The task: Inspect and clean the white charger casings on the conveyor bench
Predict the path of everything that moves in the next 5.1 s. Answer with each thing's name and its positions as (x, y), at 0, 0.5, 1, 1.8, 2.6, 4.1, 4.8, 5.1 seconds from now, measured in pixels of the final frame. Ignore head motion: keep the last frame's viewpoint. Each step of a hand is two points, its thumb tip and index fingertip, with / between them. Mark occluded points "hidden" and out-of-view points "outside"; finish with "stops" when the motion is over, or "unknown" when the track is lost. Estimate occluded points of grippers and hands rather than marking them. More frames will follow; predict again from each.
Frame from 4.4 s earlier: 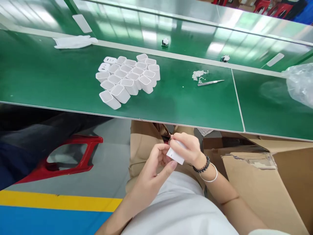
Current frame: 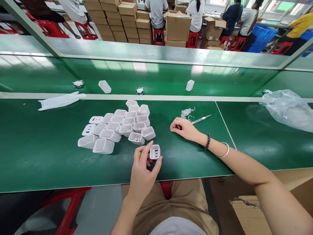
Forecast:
white charger casing: (155, 152) (157, 150) (157, 150) (159, 151) (158, 154) (160, 158) stops
left hand: (158, 156)/(153, 143) (158, 156)/(157, 147) (158, 156)/(157, 148) (159, 157)/(158, 148) (161, 159)/(155, 146) (165, 160)/(162, 152) stops
right hand: (171, 129)/(172, 131) (176, 127)/(173, 129) (175, 126)/(174, 131) (175, 127)/(176, 130) (175, 126)/(174, 129) (168, 152)/(169, 155) (166, 156)/(167, 156) (167, 157)/(168, 155)

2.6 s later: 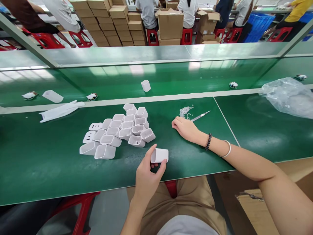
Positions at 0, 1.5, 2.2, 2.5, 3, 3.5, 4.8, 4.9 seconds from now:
left hand: (162, 160)/(156, 147) (166, 160)/(163, 152) (167, 161)/(162, 152) (167, 162)/(162, 153) (167, 162)/(163, 153) (167, 162)/(163, 153) (166, 157)/(162, 149) (167, 155)/(163, 148)
right hand: (174, 125)/(174, 128) (168, 152)/(170, 155) (167, 156)/(168, 156) (167, 157)/(168, 156) (167, 159)/(170, 156) (168, 159)/(170, 157) (166, 156)/(171, 154) (166, 155)/(171, 153)

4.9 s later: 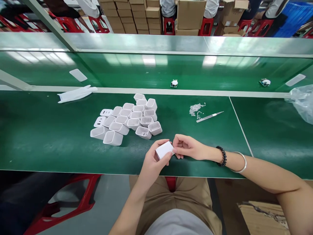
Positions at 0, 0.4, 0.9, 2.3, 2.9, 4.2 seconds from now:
white charger casing: (164, 150) (167, 152) (168, 154) (169, 154) (169, 155) (172, 197)
left hand: (172, 151)/(169, 143) (174, 152)/(171, 146) (175, 152)/(172, 149) (175, 153)/(171, 149) (175, 155)/(172, 151) (183, 212)/(178, 187)
right hand: (172, 151)/(177, 150) (172, 152)/(179, 151) (173, 151)/(179, 151) (174, 156)/(181, 154) (175, 160)/(183, 158) (188, 212)/(204, 210)

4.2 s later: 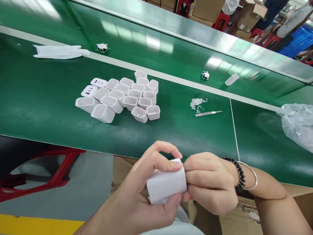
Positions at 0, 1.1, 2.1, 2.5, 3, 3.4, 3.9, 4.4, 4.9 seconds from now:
white charger casing: (166, 181) (168, 167) (168, 137) (168, 138) (169, 138) (169, 138) (162, 133) stops
left hand: (174, 197)/(177, 173) (182, 173)/(175, 155) (174, 140)/(172, 131) (175, 140)/(173, 132) (174, 140)/(172, 132) (175, 140)/(172, 132) (171, 137)/(165, 126) stops
right hand: (183, 197)/(196, 197) (188, 177)/(191, 185) (206, 108)/(205, 108) (200, 107)/(201, 108) (202, 104)/(200, 105) (199, 105)/(200, 106) (196, 105)/(195, 109) (175, 134)/(171, 136) (174, 135)/(169, 136)

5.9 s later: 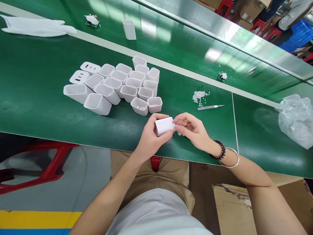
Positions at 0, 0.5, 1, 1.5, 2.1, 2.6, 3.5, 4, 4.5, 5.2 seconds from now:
metal tweezers: (211, 107) (211, 107) (211, 107) (211, 107) (211, 107) (211, 107) (211, 107) (211, 107) (203, 108) (179, 128)
right hand: (175, 127)/(174, 125) (173, 132)/(177, 129) (174, 133)/(178, 132) (173, 135)/(178, 133) (177, 132)/(179, 137) (177, 133)/(180, 139) (177, 133)/(180, 140) (197, 111)/(198, 109) (204, 108)/(206, 110) (179, 129)/(180, 132)

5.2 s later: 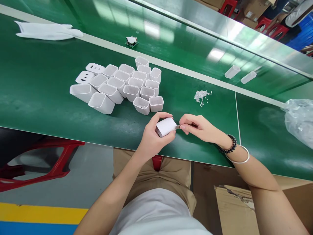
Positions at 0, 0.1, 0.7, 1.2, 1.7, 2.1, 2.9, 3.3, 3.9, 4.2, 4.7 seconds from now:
white charger casing: (166, 127) (167, 129) (169, 131) (169, 133) (170, 133) (165, 129) (166, 131) (166, 132) (165, 133) (166, 131) (163, 170)
metal tweezers: (180, 127) (179, 129) (180, 133) (184, 126) (187, 120) (190, 116) (202, 116) stops
left hand: (175, 132)/(172, 119) (176, 134)/(174, 121) (181, 137)/(176, 126) (178, 138)/(176, 129) (178, 140)/(174, 129) (177, 134)/(171, 125) (176, 138)/(172, 126) (175, 139)/(172, 127) (174, 141)/(171, 130) (176, 138)/(170, 127) (169, 177)/(170, 163)
right hand: (180, 128)/(181, 131) (179, 129)/(178, 132) (180, 135)/(183, 139) (179, 138)/(184, 143) (178, 139)/(186, 142) (188, 117)/(191, 124) (178, 136)/(184, 143) (178, 138)/(183, 143) (176, 142)/(181, 147) (175, 137)/(182, 143) (167, 174)/(165, 161)

